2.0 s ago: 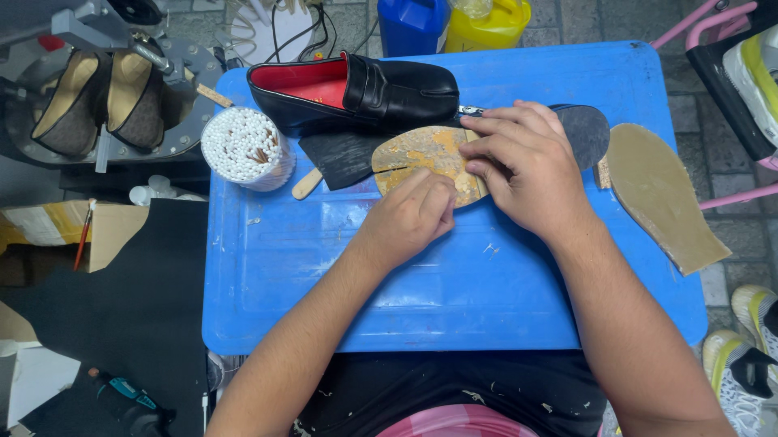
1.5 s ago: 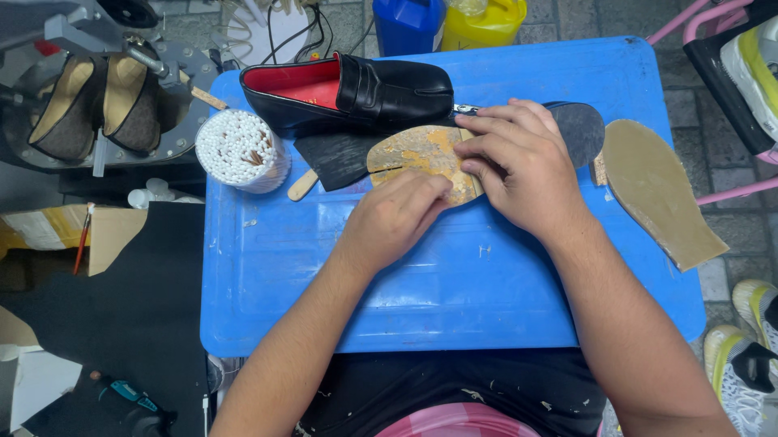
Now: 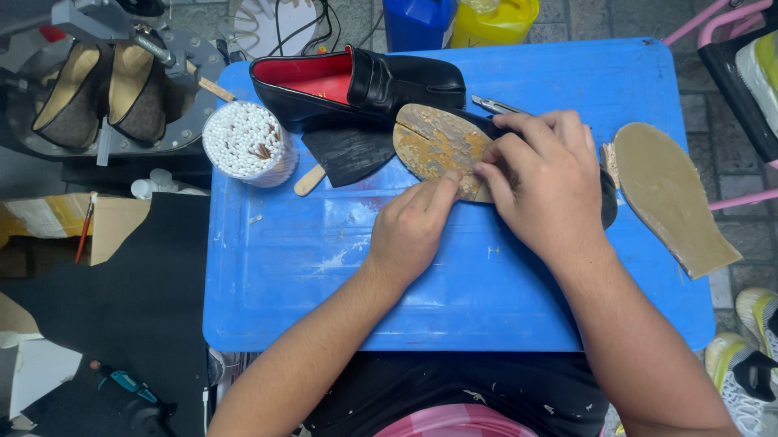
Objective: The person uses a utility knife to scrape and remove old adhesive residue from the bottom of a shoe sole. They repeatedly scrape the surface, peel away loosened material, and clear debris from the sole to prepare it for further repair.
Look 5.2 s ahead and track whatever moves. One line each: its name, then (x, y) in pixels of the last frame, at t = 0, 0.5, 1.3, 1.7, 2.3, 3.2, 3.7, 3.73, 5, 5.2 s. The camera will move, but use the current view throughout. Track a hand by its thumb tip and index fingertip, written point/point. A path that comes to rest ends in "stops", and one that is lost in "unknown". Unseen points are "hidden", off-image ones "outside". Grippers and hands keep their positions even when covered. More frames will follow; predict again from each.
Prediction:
black loafer with worn tan sole: (492, 166) (507, 187) (520, 198) (521, 204) (528, 211) (518, 176) (516, 156) (518, 156) (516, 164) (514, 168)
left hand: (451, 199)/(453, 171) (463, 209)/(449, 195) (463, 227)/(448, 208) (468, 228)/(431, 208) (474, 241)/(433, 226) (479, 227)/(453, 166) (483, 218)/(459, 148) (484, 218)/(459, 148) (474, 222)/(454, 154) (471, 226)/(452, 160)
right hand: (485, 171)/(497, 158) (476, 164)/(516, 153) (482, 187)/(475, 173) (478, 238)/(480, 215) (481, 242)/(484, 228) (489, 215)/(478, 207) (488, 189)/(488, 184) (488, 189)/(489, 184) (492, 187)/(489, 184) (488, 171)/(489, 170)

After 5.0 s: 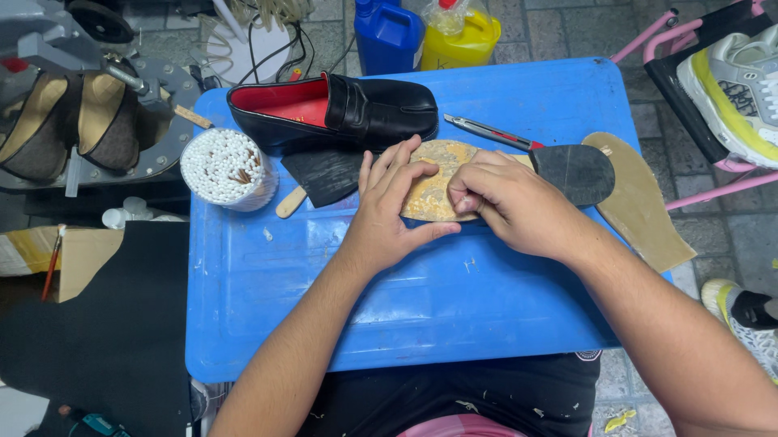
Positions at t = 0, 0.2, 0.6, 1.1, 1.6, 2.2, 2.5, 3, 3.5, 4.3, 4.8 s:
black loafer with worn tan sole: (491, 178) (490, 182) (498, 203) (483, 185) (480, 176) (479, 179) (477, 178) (483, 210) (441, 244) (421, 245) (420, 228)
left hand: (457, 234)/(434, 171) (454, 238)/(432, 177) (453, 264)/(430, 201) (488, 272)/(430, 222) (480, 249)/(480, 232) (476, 227)/(474, 215) (476, 221)/(476, 212) (516, 258)/(511, 245) (501, 272)/(479, 266) (454, 225)/(441, 218) (437, 273)/(424, 186)
right hand: (471, 200)/(468, 198) (466, 186)/(467, 185) (559, 133)/(571, 129) (498, 154)/(554, 94) (492, 151)/(565, 87) (485, 153)/(544, 89) (484, 155)/(541, 89) (480, 181)/(496, 106) (427, 222)/(404, 148) (479, 247)/(475, 224) (474, 207)/(460, 187)

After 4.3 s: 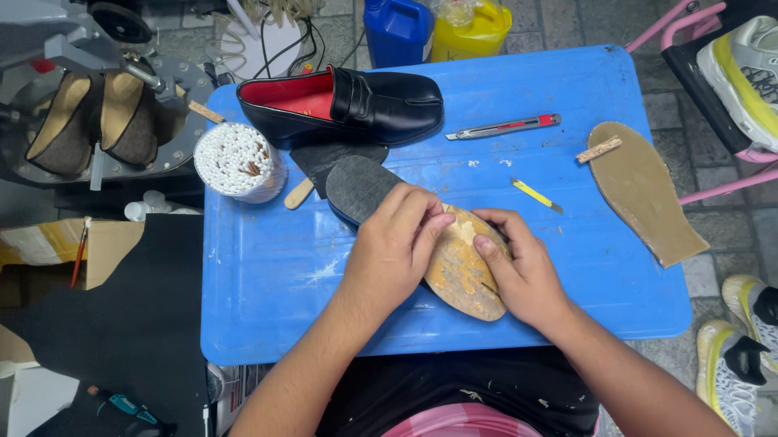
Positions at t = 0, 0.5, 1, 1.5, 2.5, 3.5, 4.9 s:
black loafer with worn tan sole: (419, 237) (419, 220) (405, 203) (405, 213) (409, 196) stops
red and silver utility knife: (503, 127) (503, 127) (505, 127) (514, 122) (514, 177) (496, 180) (500, 170)
left hand: (450, 217)/(438, 210) (435, 265)/(422, 177) (422, 257)/(420, 152) (423, 191)/(420, 164) (434, 223)/(424, 180) (438, 220)/(423, 181) (429, 191)/(416, 171)
right hand: (479, 239)/(475, 216) (474, 199)/(460, 178) (510, 146)/(502, 122) (507, 134)/(512, 114) (486, 190)/(482, 170) (468, 191)/(464, 172) (480, 175)/(480, 162)

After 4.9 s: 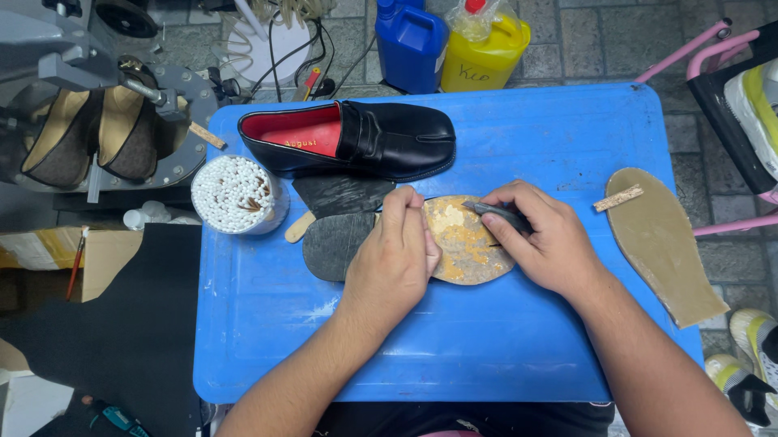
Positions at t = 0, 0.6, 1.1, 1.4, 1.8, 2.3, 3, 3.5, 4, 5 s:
left hand: (433, 234)/(421, 211) (446, 265)/(413, 200) (452, 282)/(413, 207) (451, 280)/(413, 209) (452, 277)/(412, 206) (454, 276)/(413, 205) (454, 274)/(412, 203) (455, 274)/(411, 203) (443, 245)/(432, 201) (446, 214)/(438, 209)
right hand: (489, 219)/(489, 203) (483, 237)/(489, 224) (472, 241)/(460, 219) (470, 243)/(448, 221) (466, 235)/(451, 218) (471, 231)/(456, 208) (466, 236)/(449, 216) (471, 223)/(456, 206) (472, 224)/(464, 207) (492, 213)/(493, 200)

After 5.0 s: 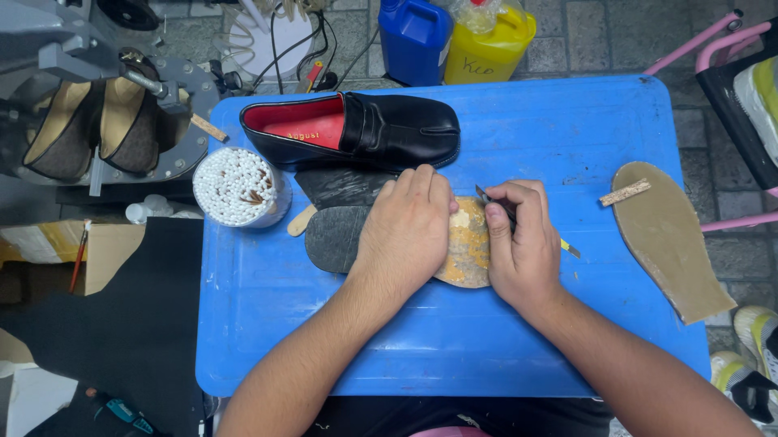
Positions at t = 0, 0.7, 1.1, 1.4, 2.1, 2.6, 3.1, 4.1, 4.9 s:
left hand: (447, 207)/(439, 202) (443, 191)/(429, 193) (427, 205)/(421, 199) (430, 208)/(426, 203) (430, 207)/(426, 202) (430, 207)/(424, 202) (430, 206)/(424, 201) (428, 213)/(431, 199) (444, 284)/(428, 201)
right hand: (493, 205)/(495, 193) (474, 236)/(472, 221) (471, 231)/(467, 217) (472, 234)/(468, 218) (473, 235)/(454, 219) (473, 225)/(459, 210) (475, 234)/(459, 214) (465, 232)/(462, 215) (465, 231)/(460, 218)

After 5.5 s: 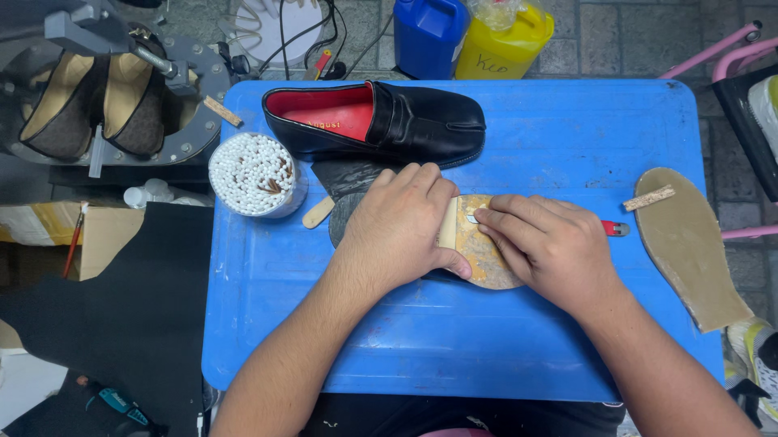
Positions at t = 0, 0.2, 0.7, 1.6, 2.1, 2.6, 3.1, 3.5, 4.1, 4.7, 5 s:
red and silver utility knife: (547, 225) (547, 225) (537, 222) (544, 210) (547, 215) (538, 210) (548, 222) (546, 227) (533, 232) (541, 224) (534, 224)
right hand: (486, 229)/(482, 216) (488, 227)/(484, 214) (488, 218)/(486, 206) (488, 224)/(486, 214) (492, 230)/(480, 209) (490, 221)/(473, 203) (487, 228)/(490, 217) (483, 227)/(485, 217) (482, 223)/(487, 211) (480, 225)/(467, 202) (477, 220)/(469, 201)

